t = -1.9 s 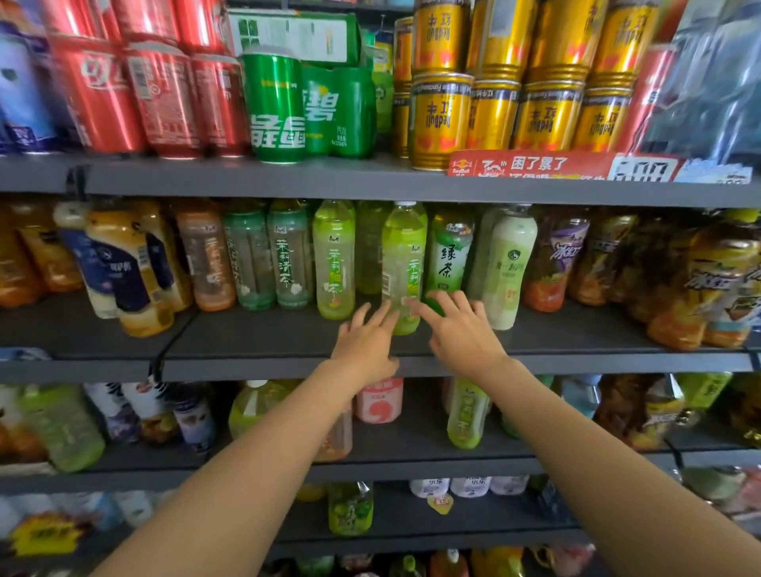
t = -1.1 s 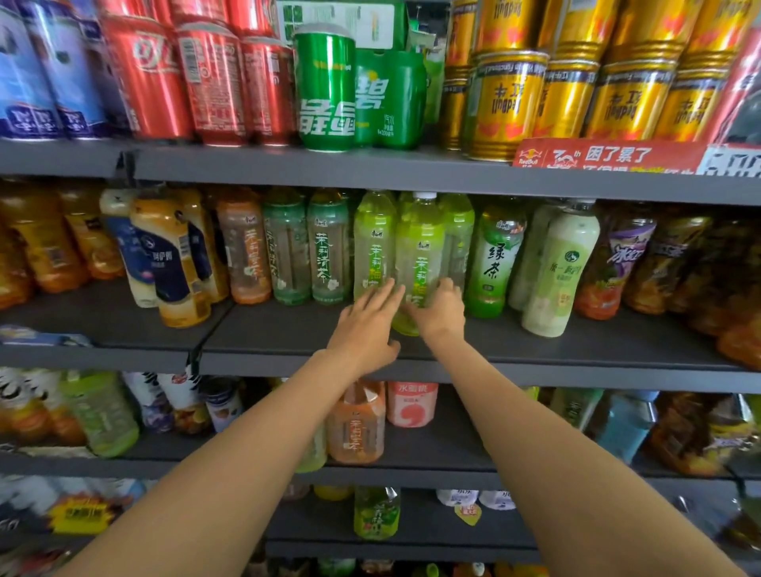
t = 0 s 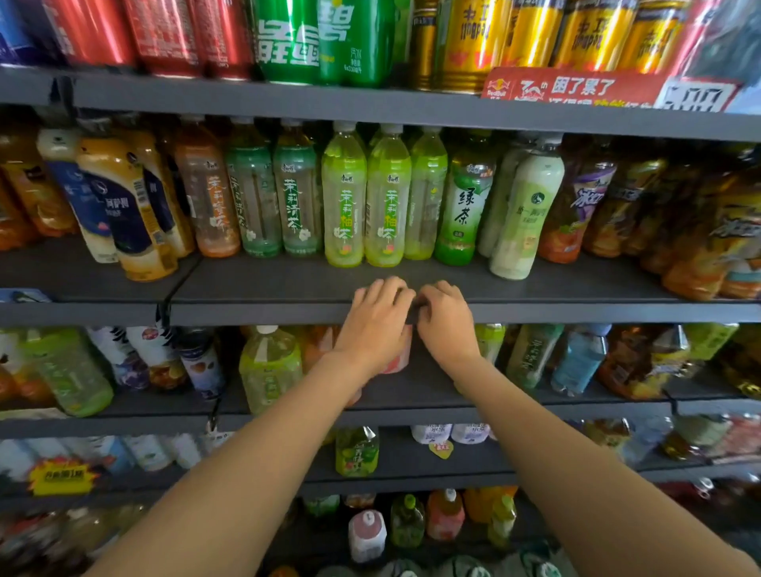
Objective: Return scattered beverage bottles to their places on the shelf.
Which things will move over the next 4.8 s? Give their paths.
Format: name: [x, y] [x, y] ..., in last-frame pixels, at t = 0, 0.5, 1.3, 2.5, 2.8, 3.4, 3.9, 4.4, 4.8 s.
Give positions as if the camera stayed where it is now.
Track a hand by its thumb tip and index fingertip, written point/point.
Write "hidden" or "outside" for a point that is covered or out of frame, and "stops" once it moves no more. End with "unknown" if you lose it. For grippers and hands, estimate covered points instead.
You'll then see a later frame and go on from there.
light green tea bottle: [487, 343] [487, 343] [494, 369] [368, 221] [344, 214] [347, 208] stops
left hand: [401, 324]/[407, 305] [441, 401]/[448, 358] [483, 373]/[469, 345] [381, 231]/[357, 220] [344, 255]/[324, 221] [280, 342]/[286, 328] [266, 408]/[271, 379] [361, 414]/[352, 357] [476, 357]/[480, 280]
right hand: [430, 308]/[419, 303] [473, 395]/[496, 387] [465, 393]/[488, 372] [356, 253]/[388, 225] [340, 266]/[365, 252] [348, 334]/[359, 352] [303, 428]/[302, 409] [402, 422]/[398, 386] [514, 363]/[519, 317]

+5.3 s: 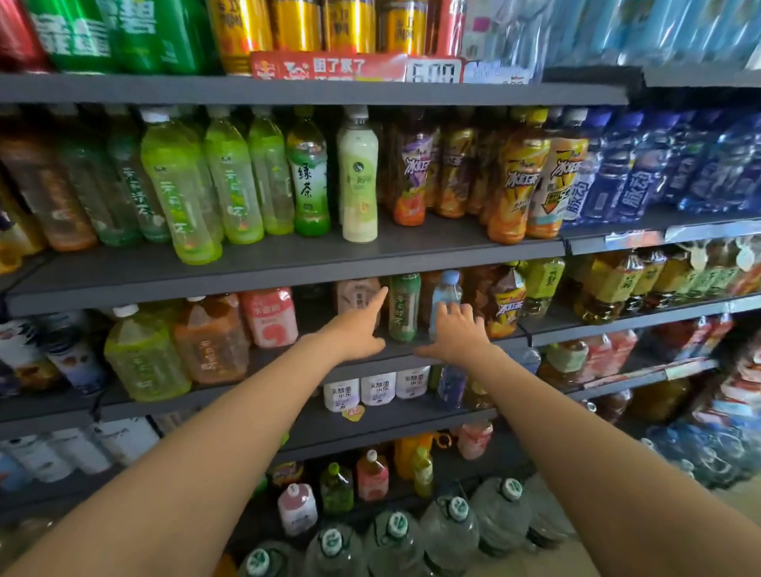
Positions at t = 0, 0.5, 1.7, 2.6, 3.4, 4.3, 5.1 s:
light blue water bottle: [446, 300] [444, 305] [706, 172] [759, 25] outside stops
left hand: [385, 338]/[386, 280] [425, 326]/[418, 291] [687, 200]/[661, 181] [722, 73]/[730, 42] outside [653, 12]/outside [652, 18]/outside
right hand: [410, 346]/[442, 301] [436, 311]/[460, 283] [698, 165]/[728, 161] [754, 9]/outside outside outside [675, 7]/outside

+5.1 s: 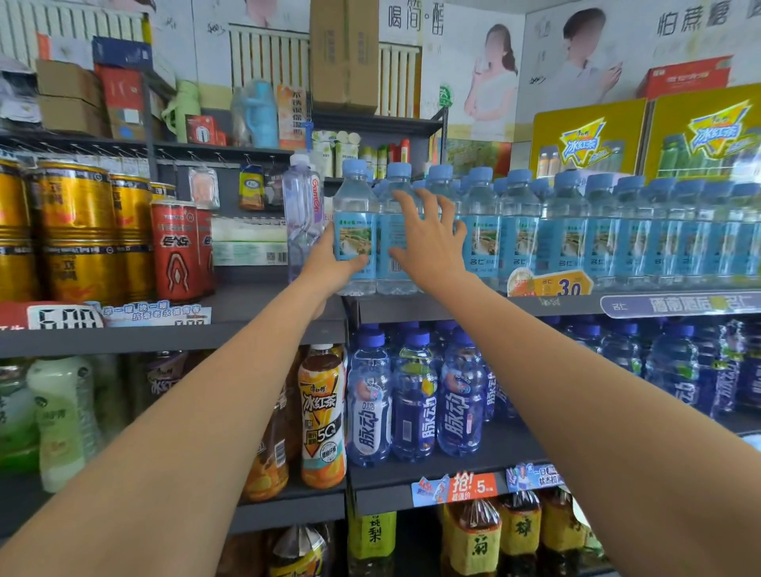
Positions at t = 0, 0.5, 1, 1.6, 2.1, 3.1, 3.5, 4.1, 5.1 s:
dark green tea bottle: [153, 574] [153, 574] [153, 574] [153, 574] [153, 574] [153, 574] [153, 574] [157, 556] outside
left hand: [369, 256]/[355, 225] [370, 255]/[348, 221] [374, 264]/[340, 234] [382, 283]/[327, 225] [387, 283]/[320, 229] outside outside outside/[67, 576] outside
right hand: [393, 246]/[398, 190] [400, 246]/[402, 190] [416, 256]/[408, 213] [408, 275]/[405, 224] [403, 284]/[401, 237] outside/[9, 514] outside outside/[182, 563] outside

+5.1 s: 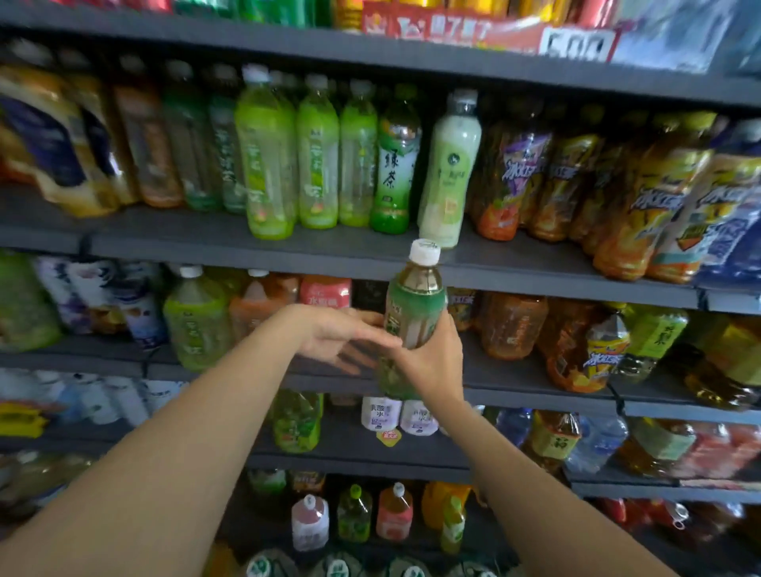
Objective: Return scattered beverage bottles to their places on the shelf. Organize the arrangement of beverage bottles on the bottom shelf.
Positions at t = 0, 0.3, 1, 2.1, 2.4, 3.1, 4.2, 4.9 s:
dark green tea bottle: [411, 319] [299, 175] [146, 158] [188, 162] stops
blue and purple drink can: hidden hidden [141, 305] [141, 305] [141, 305] [141, 305] [141, 305] [114, 308]
left hand: [398, 347]/[405, 338] [309, 219]/[308, 191] [164, 163]/[154, 150] [203, 185]/[207, 164] [249, 179]/[254, 156] [187, 213]/[181, 170] outside [28, 349]/[55, 303]
right hand: [375, 334]/[411, 312] [268, 210]/[306, 185] [123, 179]/[173, 160] [257, 201]/[294, 192] [283, 215]/[304, 205] [201, 192]/[219, 191] [18, 370]/[61, 311] [96, 311]/[116, 295]

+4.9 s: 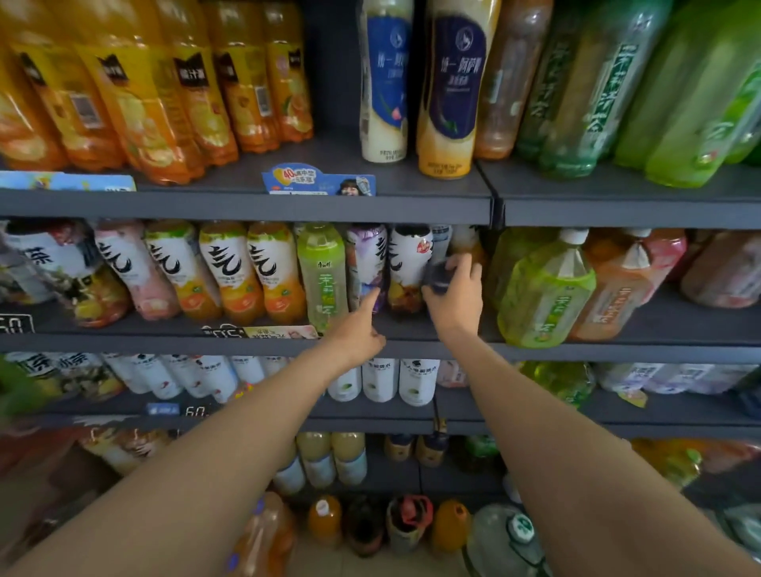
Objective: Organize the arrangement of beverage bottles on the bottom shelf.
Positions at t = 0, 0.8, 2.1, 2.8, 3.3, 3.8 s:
blue and purple drink can: [440, 283] outside outside hidden hidden hidden
left hand: [382, 337]/[378, 282] outside outside [239, 304]/[259, 271] [260, 308]/[272, 277] [267, 308]/[275, 285]

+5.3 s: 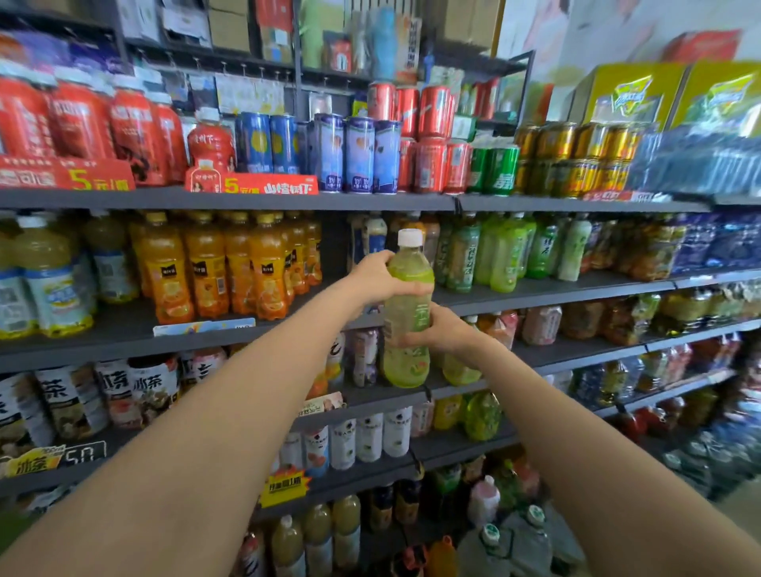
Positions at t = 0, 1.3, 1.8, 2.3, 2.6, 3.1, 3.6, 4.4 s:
light green tea bottle: [408, 312] [526, 256] [529, 259] [531, 254] [524, 253] stops
left hand: [432, 286]/[407, 263] [538, 267]/[499, 258] [558, 268]/[510, 261] [514, 262]/[490, 254] [508, 265]/[491, 258] [539, 263]/[531, 254] [560, 222]/[555, 210] [366, 198]/[348, 178]
right hand: [394, 345]/[394, 319] [517, 271]/[526, 264] [521, 282]/[524, 270] [524, 271]/[535, 264] [516, 270]/[527, 265] [544, 278]/[558, 275] [578, 220]/[576, 221] [395, 198]/[400, 185]

